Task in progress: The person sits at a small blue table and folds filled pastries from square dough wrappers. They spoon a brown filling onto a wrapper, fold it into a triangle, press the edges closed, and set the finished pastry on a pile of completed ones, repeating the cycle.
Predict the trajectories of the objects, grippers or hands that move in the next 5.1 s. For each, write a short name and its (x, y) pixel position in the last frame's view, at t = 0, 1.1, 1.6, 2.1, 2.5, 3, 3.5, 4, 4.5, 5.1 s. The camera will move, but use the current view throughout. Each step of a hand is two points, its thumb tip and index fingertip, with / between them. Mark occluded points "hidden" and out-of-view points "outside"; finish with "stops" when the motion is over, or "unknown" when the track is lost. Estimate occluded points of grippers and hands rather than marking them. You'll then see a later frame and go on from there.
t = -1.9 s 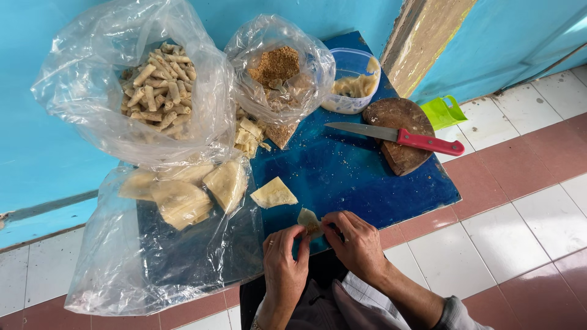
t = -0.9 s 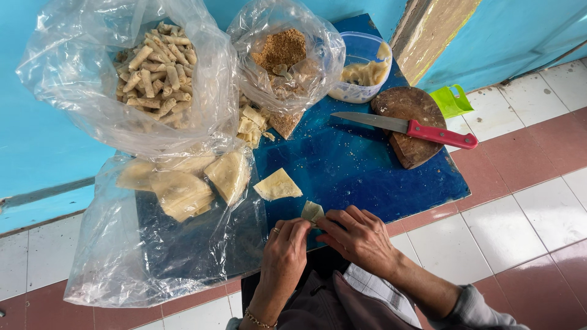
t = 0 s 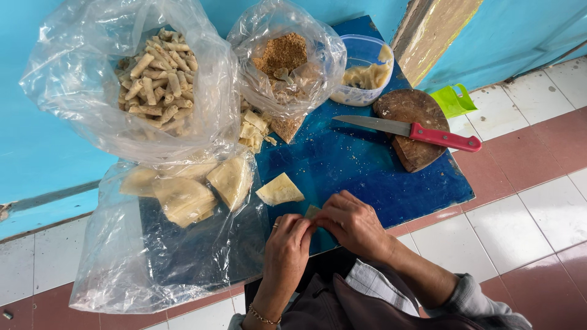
small rolled pastry wrapper: (312, 214) (314, 220) (316, 221) (318, 222) (329, 201) (209, 27) hidden hidden hidden hidden
stack of dough wrappers: (280, 190) (280, 190) (280, 190) (280, 190) (280, 190) (280, 190) (302, 196) (297, 203) (300, 205) (307, 210)
left hand: (312, 229)/(311, 222) (312, 226)/(311, 224) (315, 228)/(315, 222) (314, 225)/(313, 213) (296, 217)/(296, 208) (294, 212)/(292, 203) (289, 209)/(289, 202) (296, 230)/(296, 212) stops
right hand: (318, 223)/(318, 216) (322, 229)/(325, 221) (325, 234)/(319, 219) (329, 237)/(324, 218) (333, 208)/(327, 189) (228, 71)/(215, 33) (309, 202)/(311, 194) (303, 202)/(306, 197) (303, 206)/(303, 198) (313, 167)/(312, 167)

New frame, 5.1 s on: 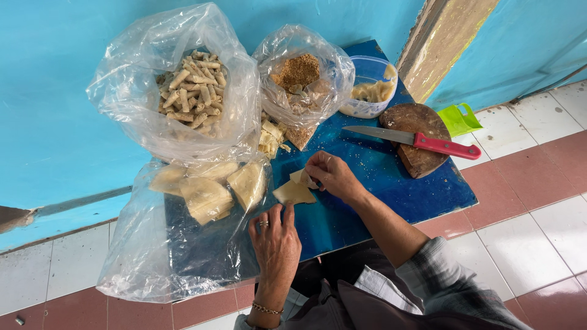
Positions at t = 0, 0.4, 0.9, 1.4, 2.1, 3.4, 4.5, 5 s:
thin triangular dough wrapper: (304, 178) (329, 163) (329, 211) (328, 220) (329, 219) (341, 226) stops
left hand: (291, 223)/(289, 204) (287, 219)/(286, 202) (316, 236)/(316, 223) (320, 239)/(317, 235) (323, 242)/(324, 228) (329, 243)/(331, 228) (332, 244)/(332, 231) (335, 244)/(334, 232)
right hand: (307, 168)/(308, 168) (338, 173)/(337, 168) (343, 229)/(337, 218) (342, 224)/(345, 217) (353, 229)/(340, 221) (372, 131)/(364, 121) (362, 224)/(339, 216) (347, 134)/(336, 122)

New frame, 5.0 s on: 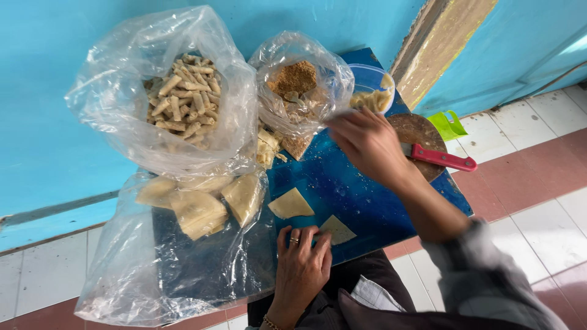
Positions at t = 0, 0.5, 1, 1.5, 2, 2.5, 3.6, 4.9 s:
small pale plastic spoon: (292, 97) (297, 95) (301, 93) (330, 140) (345, 224) (342, 221) hidden hidden
left hand: (328, 247)/(327, 235) (331, 248)/(330, 235) (323, 244)/(326, 233) (313, 232)/(313, 222) (314, 237)/(322, 221) (313, 243)/(321, 230) (315, 235)/(308, 233) (320, 241)/(320, 226)
right hand: (339, 137)/(329, 125) (305, 90)/(305, 91) (325, 92)/(316, 90) (361, 138)/(351, 136) (370, 222)/(362, 217) (370, 220)/(362, 213) (345, 194)/(346, 191) (331, 245)/(332, 229)

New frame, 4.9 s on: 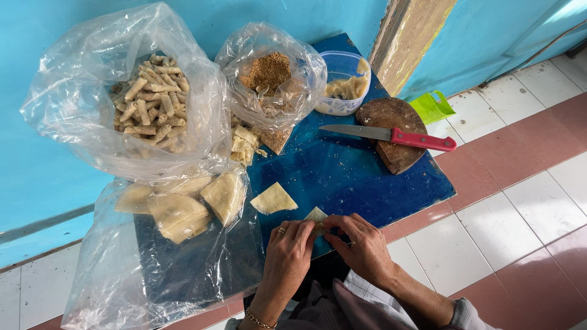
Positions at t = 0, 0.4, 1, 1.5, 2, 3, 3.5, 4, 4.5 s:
thin triangular dough wrapper: (317, 219) (317, 219) (319, 219) (316, 217) (313, 213) (310, 208) stops
left hand: (314, 235)/(313, 221) (311, 235)/(311, 219) (311, 234)/(312, 218) (312, 231)/(312, 218) (309, 228)/(311, 212) (305, 214)/(301, 212) (307, 214)/(306, 213) (309, 213)/(306, 208) (308, 212)/(307, 206)
right hand: (326, 239)/(326, 222) (327, 240)/(328, 220) (326, 236)/(332, 214) (330, 226)/(335, 221) (319, 234)/(319, 217) (313, 222)/(312, 214) (315, 214)/(313, 208) (313, 209)/(311, 203) (317, 210)/(316, 204)

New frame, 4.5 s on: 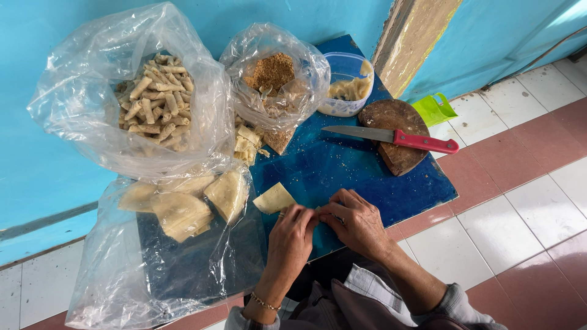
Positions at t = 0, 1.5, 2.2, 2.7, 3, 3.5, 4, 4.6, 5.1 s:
stack of dough wrappers: (272, 198) (272, 198) (272, 198) (279, 194) (286, 199) (237, 210) (266, 203) (269, 199) (269, 183)
thin triangular dough wrapper: (316, 215) (303, 210) hidden hidden hidden hidden hidden hidden hidden
thin triangular dough wrapper: hidden hidden hidden hidden hidden hidden hidden (328, 169) (314, 207)
left hand: (314, 220)/(313, 214) (299, 206)/(300, 210) (262, 218)/(262, 208) (273, 202)/(272, 189) (281, 204)/(279, 200) (230, 221)/(224, 214) (261, 212)/(255, 205) (259, 202)/(257, 202) (269, 197)/(254, 181)
right hand: (323, 218)/(322, 212) (314, 212)/(304, 199) (259, 184)/(259, 176) (286, 190)/(282, 185) (292, 200)/(288, 196) (294, 248)/(279, 201) (306, 215)/(308, 177) (335, 166)/(330, 162) (313, 141)/(312, 116)

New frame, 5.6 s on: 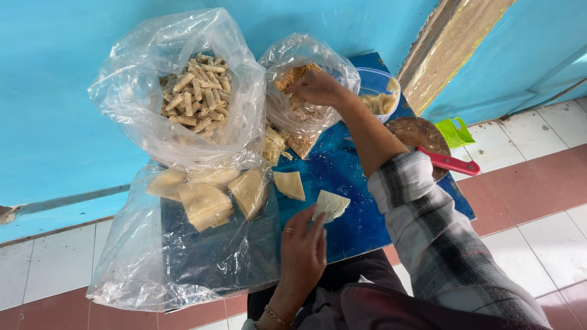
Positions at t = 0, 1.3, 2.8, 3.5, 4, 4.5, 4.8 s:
small pale plastic spoon: hidden hidden hidden (310, 96) (321, 110) (344, 208) (341, 207)
left hand: (322, 232)/(322, 213) (329, 239)/(321, 225) (334, 239)/(327, 228) (333, 240)/(327, 230) (324, 232)/(323, 224) (324, 199)/(323, 194) (322, 203)/(321, 203)
right hand: (293, 94)/(288, 92) (307, 82)/(304, 79) (317, 90)/(311, 89) (325, 99)/(316, 96) (344, 115)/(337, 107) (375, 213)/(360, 206) (364, 202)/(352, 198)

